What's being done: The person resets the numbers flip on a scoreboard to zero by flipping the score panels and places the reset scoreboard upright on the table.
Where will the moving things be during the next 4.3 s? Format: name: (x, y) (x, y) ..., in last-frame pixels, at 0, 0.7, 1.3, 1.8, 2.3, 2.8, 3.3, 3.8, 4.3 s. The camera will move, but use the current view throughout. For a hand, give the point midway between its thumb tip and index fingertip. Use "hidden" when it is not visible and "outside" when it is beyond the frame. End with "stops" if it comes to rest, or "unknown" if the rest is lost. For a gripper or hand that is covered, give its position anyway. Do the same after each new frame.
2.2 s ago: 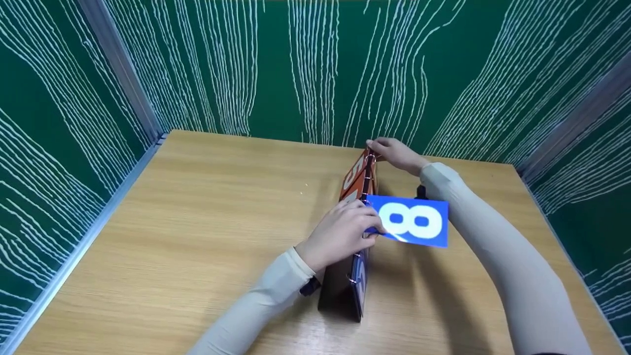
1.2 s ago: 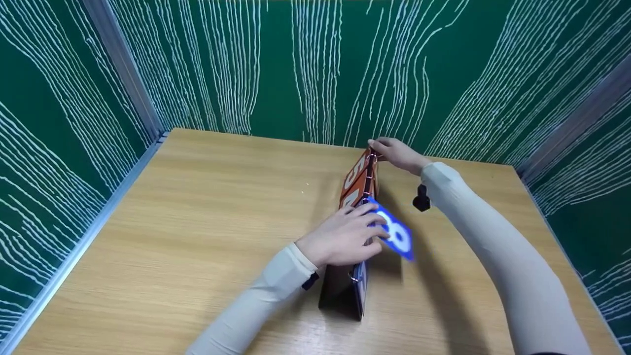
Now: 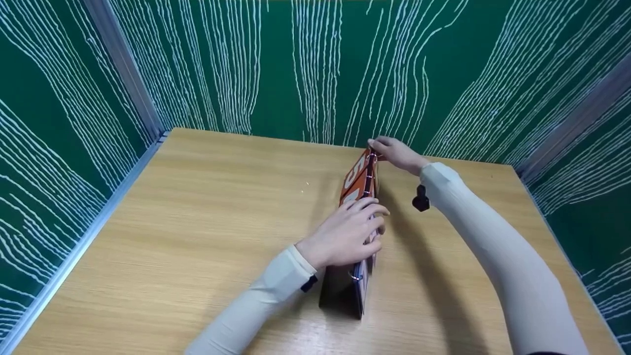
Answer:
blue number card with 8 and 0: hidden hidden (346, 227) (346, 227) (346, 227) (344, 224) (337, 216) stops
left hand: (394, 234) (383, 204) (351, 232) (353, 232) (352, 236) (349, 230) (335, 219) (327, 216) (326, 216)

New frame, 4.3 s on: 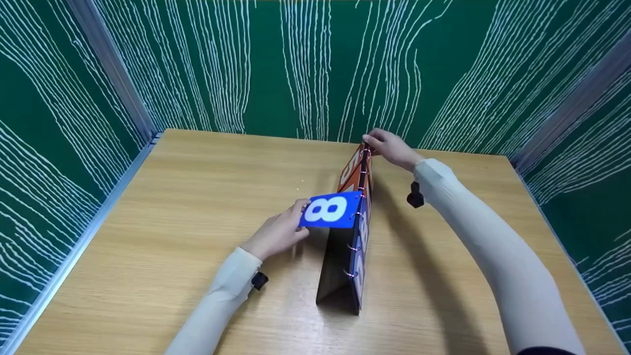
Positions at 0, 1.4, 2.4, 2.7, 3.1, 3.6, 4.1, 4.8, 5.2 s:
blue number card with 8 and 0: (330, 210) (333, 186) (373, 183) (398, 196) (400, 220) (366, 224) stops
left hand: (321, 213) (326, 183) (380, 207) (391, 225) (396, 240) (390, 248) (391, 244) (384, 234) (368, 219)

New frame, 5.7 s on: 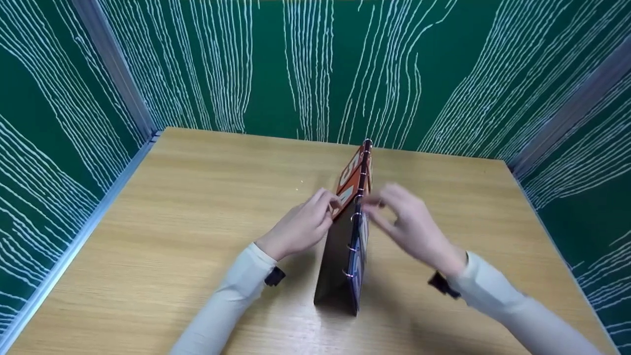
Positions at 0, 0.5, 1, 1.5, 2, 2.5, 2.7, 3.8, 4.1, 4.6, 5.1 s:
left hand: (350, 207) (346, 199) (352, 182) (355, 195) (355, 200) (354, 200) (354, 201) (351, 202) (351, 203) (345, 197) (330, 187)
right hand: (375, 205) (353, 284) stops

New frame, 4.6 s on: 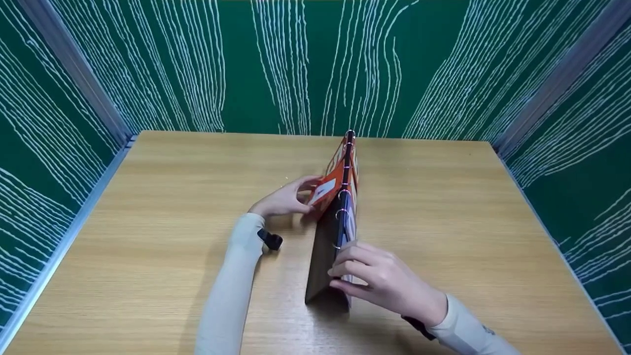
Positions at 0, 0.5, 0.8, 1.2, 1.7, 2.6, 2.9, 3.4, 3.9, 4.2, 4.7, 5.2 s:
red number card with 4 and 5: (326, 187) (322, 182) (319, 178) (313, 166) (314, 157) (329, 143) (348, 138) (386, 178) (354, 190) stops
left hand: (331, 191) (315, 181) (308, 184) (310, 169) (315, 159) (349, 160) (360, 170) (368, 180) (367, 180) (368, 180) (367, 178) (360, 166)

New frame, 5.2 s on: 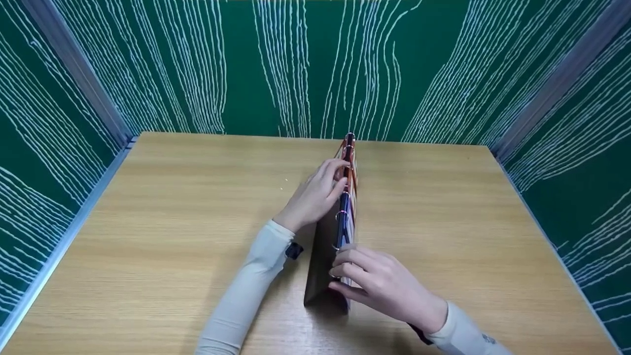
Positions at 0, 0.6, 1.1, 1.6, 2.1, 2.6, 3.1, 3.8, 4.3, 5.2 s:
left hand: (359, 169) (346, 180) (341, 193) (341, 197) (340, 200) (339, 199) (339, 199) (336, 197) (336, 199) (329, 201)

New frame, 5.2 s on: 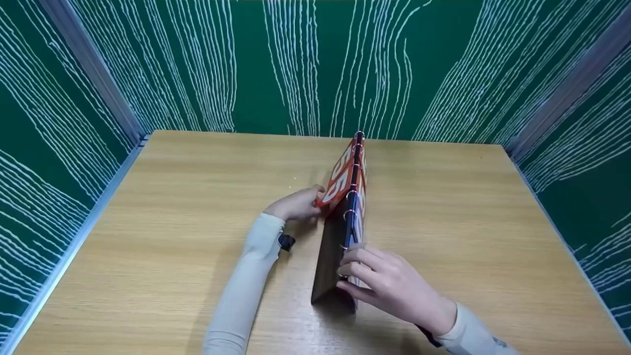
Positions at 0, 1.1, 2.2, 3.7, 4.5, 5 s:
red number card with 5 and 6: (334, 187) (325, 179) (326, 155) (385, 157) (362, 195) (362, 195)
left hand: (337, 200) (312, 184) (319, 145) (374, 174) (377, 181) (377, 181)

